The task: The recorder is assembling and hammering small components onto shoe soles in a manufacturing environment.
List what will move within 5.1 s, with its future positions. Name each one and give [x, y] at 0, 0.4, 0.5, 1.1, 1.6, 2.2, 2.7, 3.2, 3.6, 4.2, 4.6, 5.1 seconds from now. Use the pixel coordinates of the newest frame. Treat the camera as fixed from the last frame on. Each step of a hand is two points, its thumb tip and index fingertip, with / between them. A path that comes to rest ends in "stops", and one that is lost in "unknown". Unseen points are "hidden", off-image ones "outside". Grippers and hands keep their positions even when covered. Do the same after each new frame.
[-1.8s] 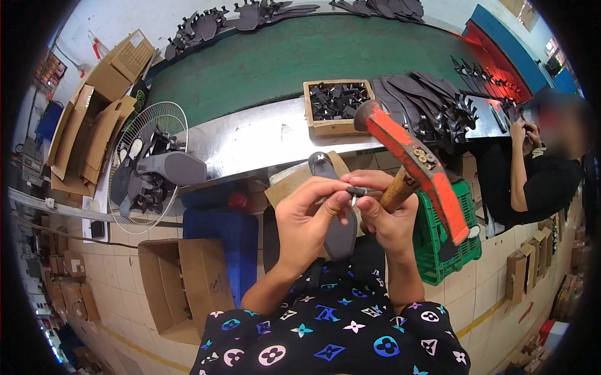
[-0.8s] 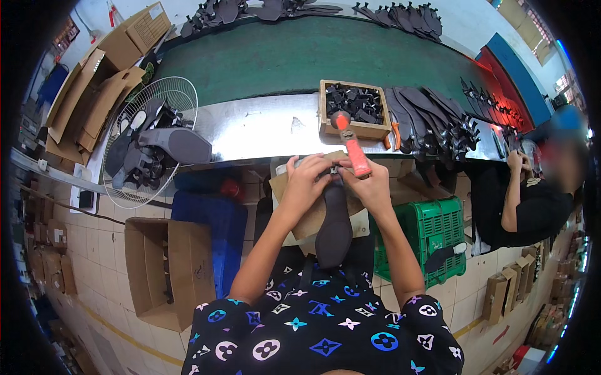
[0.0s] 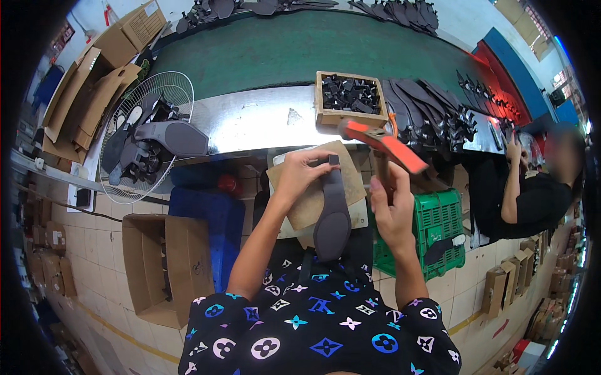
red hammer with wooden handle: [380, 155] [392, 166] [396, 178] [387, 161] [323, 193] [323, 193] [323, 193] [320, 190] [399, 239] [430, 202] [433, 182] [381, 140]
dark grey heeled shoe sole: [332, 208] [331, 206] [333, 205] [335, 207] [335, 296] [200, 159] [175, 117] stops
dark grey heeled shoe sole: hidden hidden hidden hidden hidden hidden [446, 95] [312, 152] [333, 195] [372, 193] [372, 193] [312, 200]
small black heel tip: [333, 160] [330, 158] [332, 157] [327, 167] [341, 246] hidden hidden hidden hidden hidden hidden hidden
small black heel tip: hidden hidden hidden hidden hidden hidden hidden hidden hidden [359, 102] [394, 194] [351, 158]
left hand: [332, 166]/[334, 155] [330, 168]/[325, 146] [332, 170]/[318, 131] [325, 181]/[323, 176] [338, 262]/[345, 274] [144, 158]/[149, 151] [216, 134]/[200, 115] [279, 145]/[270, 127] [314, 167]/[303, 141] [348, 110]/[351, 101] [361, 201]/[375, 199] [333, 159]/[331, 144]
right hand: [369, 183]/[375, 166] [381, 196]/[388, 172] [370, 196]/[378, 174] [376, 188]/[380, 165] [346, 244]/[334, 228] [400, 147]/[405, 136] [444, 91]/[442, 92] [333, 198]/[351, 164] [386, 239]/[389, 250] [410, 207]/[404, 200] [391, 201]/[377, 180] [353, 166]/[356, 156]

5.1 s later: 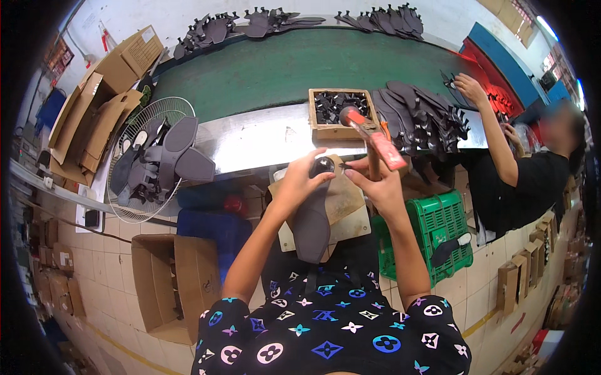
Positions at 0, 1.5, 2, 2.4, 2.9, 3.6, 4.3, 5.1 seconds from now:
red hammer with wooden handle: [373, 148] [323, 185] [364, 178] [408, 182] [362, 179] [330, 197] stops
dark grey heeled shoe sole: [312, 211] [333, 224] [332, 218] [332, 218] [333, 219] [328, 266] [343, 275] [379, 269]
small black heel tip: [345, 167] hidden [324, 174] [322, 175] [322, 175] [341, 242] [351, 254] [350, 203]
left hand: [330, 171]/[327, 157] [323, 181]/[322, 166] [322, 180]/[327, 170] [324, 186]/[312, 157] [323, 181]/[319, 163] [341, 260]/[351, 268] [350, 276]/[359, 282] [368, 220]/[372, 224]
right hand: [348, 175]/[350, 165] [344, 179]/[331, 173] [362, 205]/[363, 188] [372, 205]/[374, 187] [361, 196]/[362, 188] [351, 236]/[325, 242] [368, 245]/[340, 255] [394, 263]/[364, 246]

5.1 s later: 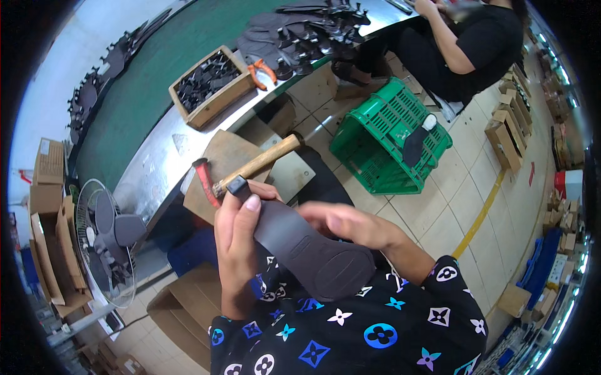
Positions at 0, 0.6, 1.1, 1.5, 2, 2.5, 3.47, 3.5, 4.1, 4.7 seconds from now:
red hammer with wooden handle: [242, 172] [242, 172] [242, 172] [242, 172] [235, 181] [291, 155] [335, 141] [330, 139] [385, 156] [361, 134]
dark grey heeled shoe sole: [302, 246] [405, 130] [405, 128] stops
dark grey heeled shoe sole: hidden hidden [311, 2] outside [184, 172] [216, 163] [223, 195] [220, 195] [234, 204] [234, 204]
left hand: [259, 196]/[276, 191] [296, 168]/[280, 137] [224, 186]/[217, 168] [209, 124]/[163, 103] [213, 143]/[179, 139] [205, 152]/[180, 149] [201, 170]/[192, 161] [199, 169]/[191, 160] [194, 125]/[183, 115] [199, 88]/[197, 84]
right hand: [327, 222]/[291, 214] [408, 114]/[416, 112] [324, 2]/[327, 6] outside [245, 180]/[234, 140] [307, 166]/[316, 156] [317, 159]/[314, 167] [313, 159]/[310, 166] [344, 149]/[339, 152] [327, 141]/[322, 143]

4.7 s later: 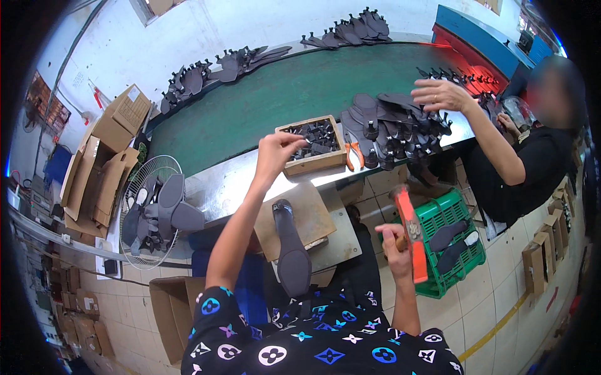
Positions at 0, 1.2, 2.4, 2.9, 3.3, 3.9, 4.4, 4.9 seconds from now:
red hammer with wooden handle: [409, 234] [302, 175] [304, 200] [340, 209] [324, 217] [292, 229] [297, 232] [297, 232]
dark grey heeled shoe sole: [291, 248] [295, 248] [300, 249] [300, 249] [301, 249] [301, 316] [304, 336] [311, 309]
small black heel tip: [306, 142] [288, 200] [288, 203] [288, 203] [288, 203] [295, 273] [298, 295] [301, 274]
left hand: [300, 143]/[299, 139] [286, 210]/[278, 197] [289, 210]/[288, 200] [293, 215]/[273, 187] [291, 217]/[282, 193] [300, 292]/[307, 293] [299, 311]/[318, 313] [305, 282]/[307, 280]
right hand: [383, 231]/[378, 230] [291, 202]/[290, 197] [306, 220]/[306, 205] [312, 241]/[313, 218] [310, 233]/[311, 220] [307, 241]/[302, 227] [299, 306]/[288, 294] [303, 275]/[291, 268]

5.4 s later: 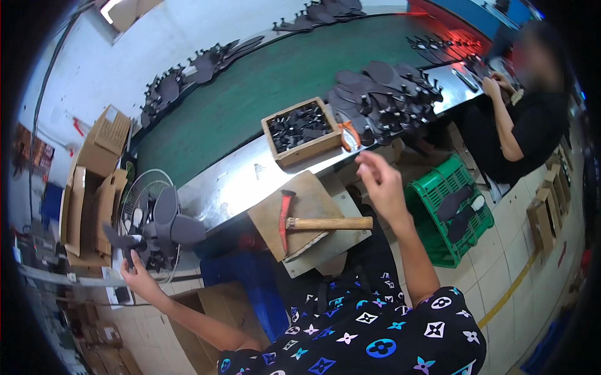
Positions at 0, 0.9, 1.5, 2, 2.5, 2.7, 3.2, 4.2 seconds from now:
red hammer with wooden handle: [308, 224] [308, 224] [308, 224] [308, 224] [308, 224] [308, 224] [308, 224] [404, 230]
dark grey heeled shoe sole: [165, 212] [143, 198] [161, 198] [177, 220] [94, 239] hidden hidden hidden
dark grey heeled shoe sole: [122, 241] [112, 263] [112, 263] [112, 263] hidden hidden hidden hidden
dark grey heeled shoe sole: hidden [354, 89] [350, 113] [348, 129] [334, 143] [352, 147] [270, 217] [301, 237]
dark grey square-toed shoe sole: [186, 230] [186, 230] [186, 230] [184, 225] [105, 244] hidden hidden hidden
left hand: [131, 252]/[123, 259] [165, 194]/[148, 194] [182, 205]/[157, 220] [170, 228]/[165, 220] [116, 227]/[110, 232] [169, 209]/[160, 214] [263, 244]/[231, 219] [279, 147]/[277, 143]
right hand: [363, 167]/[361, 155] [400, 100]/[393, 94] [398, 114]/[386, 107] [395, 126]/[384, 117] [384, 139]/[374, 129] [389, 147]/[382, 140] [288, 248]/[278, 236] [387, 239]/[387, 243]

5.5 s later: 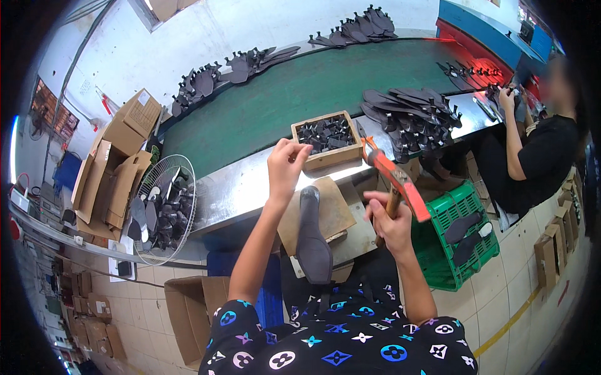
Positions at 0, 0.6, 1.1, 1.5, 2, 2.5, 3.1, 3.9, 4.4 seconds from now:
red hammer with wooden handle: [395, 189] [384, 190] [326, 169] [309, 190] [303, 193] [310, 195] [329, 205] [297, 225] [297, 225]
dark grey heeled shoe sole: [312, 234] [312, 234] [315, 239] [327, 239] [325, 242] [325, 240] [327, 238] [302, 295] [304, 300]
small black heel tip: [308, 149] [341, 219] [315, 192] hidden hidden hidden [313, 198] [336, 267] [337, 277]
left hand: [310, 151]/[307, 150] [333, 230]/[334, 224] [312, 200]/[307, 189] [310, 205]/[307, 194] [312, 202]/[305, 196] [311, 207]/[308, 196] [316, 214]/[304, 191] [329, 281]/[344, 288] [328, 288]/[348, 286]
right hand: [373, 201]/[366, 196] [347, 219]/[344, 215] [320, 195]/[319, 191] [320, 200]/[312, 191] [317, 202]/[315, 191] [331, 216]/[328, 200] [340, 221]/[334, 202] [324, 263]/[310, 269] [323, 279]/[313, 282]

